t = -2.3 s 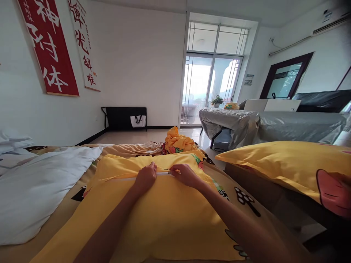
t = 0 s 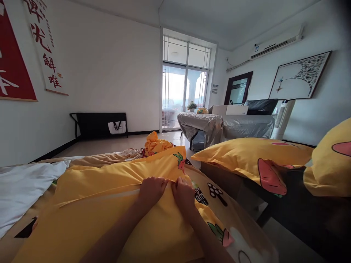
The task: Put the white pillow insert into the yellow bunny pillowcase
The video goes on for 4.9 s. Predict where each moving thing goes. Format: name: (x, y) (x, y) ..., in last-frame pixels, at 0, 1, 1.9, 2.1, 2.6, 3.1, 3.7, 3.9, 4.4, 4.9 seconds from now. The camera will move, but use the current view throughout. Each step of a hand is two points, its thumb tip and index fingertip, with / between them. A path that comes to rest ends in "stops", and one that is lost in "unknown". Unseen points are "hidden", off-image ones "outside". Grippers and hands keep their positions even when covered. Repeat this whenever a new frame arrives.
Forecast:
yellow bunny pillow: (123, 216) (126, 222) (119, 208) (114, 215) (123, 227) (123, 225) (124, 227) (125, 220) (128, 217) (127, 211)
left hand: (167, 180)/(161, 187) (151, 183)/(152, 183) (60, 170)/(53, 173) (54, 179)/(49, 183) (65, 208)/(68, 210) (124, 185)/(123, 180) (79, 196)/(79, 195) (98, 177)/(95, 177) unknown
right hand: (177, 182)/(177, 185) (174, 179)/(173, 180) (177, 157)/(178, 159) (172, 161)/(174, 163) (168, 178)/(169, 182) (128, 185)/(131, 178) (159, 177)/(160, 174) (150, 168)/(151, 170) (154, 175)/(154, 174) (167, 171)/(169, 168)

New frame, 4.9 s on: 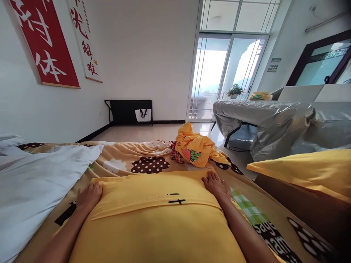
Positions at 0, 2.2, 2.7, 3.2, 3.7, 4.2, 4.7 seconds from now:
yellow bunny pillow: (156, 223) hidden outside (156, 223) (155, 152) (160, 246) outside

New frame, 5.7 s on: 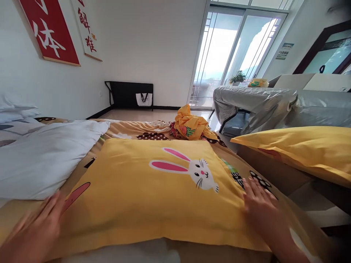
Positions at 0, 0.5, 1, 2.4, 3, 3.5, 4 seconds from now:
yellow bunny pillow: (156, 188) (158, 187) (157, 184) (157, 171) (158, 168) (158, 173) (157, 173)
right hand: (242, 195)/(239, 180) (208, 194)/(211, 178) (199, 154)/(193, 146) (195, 150)/(196, 147) (166, 144)/(164, 146) (186, 148)/(184, 149) (204, 145)/(208, 142)

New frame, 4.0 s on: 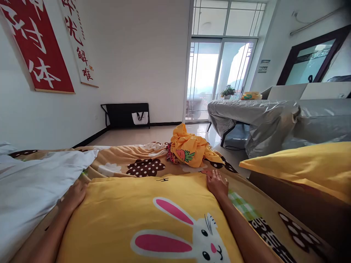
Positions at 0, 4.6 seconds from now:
yellow bunny pillow: (151, 223) (138, 233)
right hand: (208, 175)/(212, 169) (242, 136)/(237, 141)

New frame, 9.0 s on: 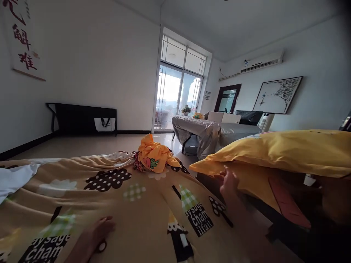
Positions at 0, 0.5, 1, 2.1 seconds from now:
empty yellow pillowcase: (152, 153) (152, 153) (154, 147) (131, 147)
left hand: (107, 224)/(110, 221) (119, 221)/(119, 226) (119, 219)/(119, 224) (121, 228)/(107, 200)
right hand: (223, 164)/(224, 169) (145, 167)/(147, 167) (156, 124)/(153, 122) outside

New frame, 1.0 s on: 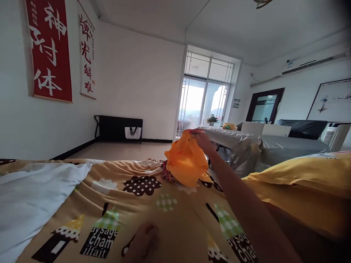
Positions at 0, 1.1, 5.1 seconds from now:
empty yellow pillowcase: (186, 159) (178, 157) (157, 248)
left hand: (158, 227)/(157, 234) (170, 237)/(152, 205) unknown
right hand: (193, 136)/(190, 134) (183, 39)/(171, 11) unknown

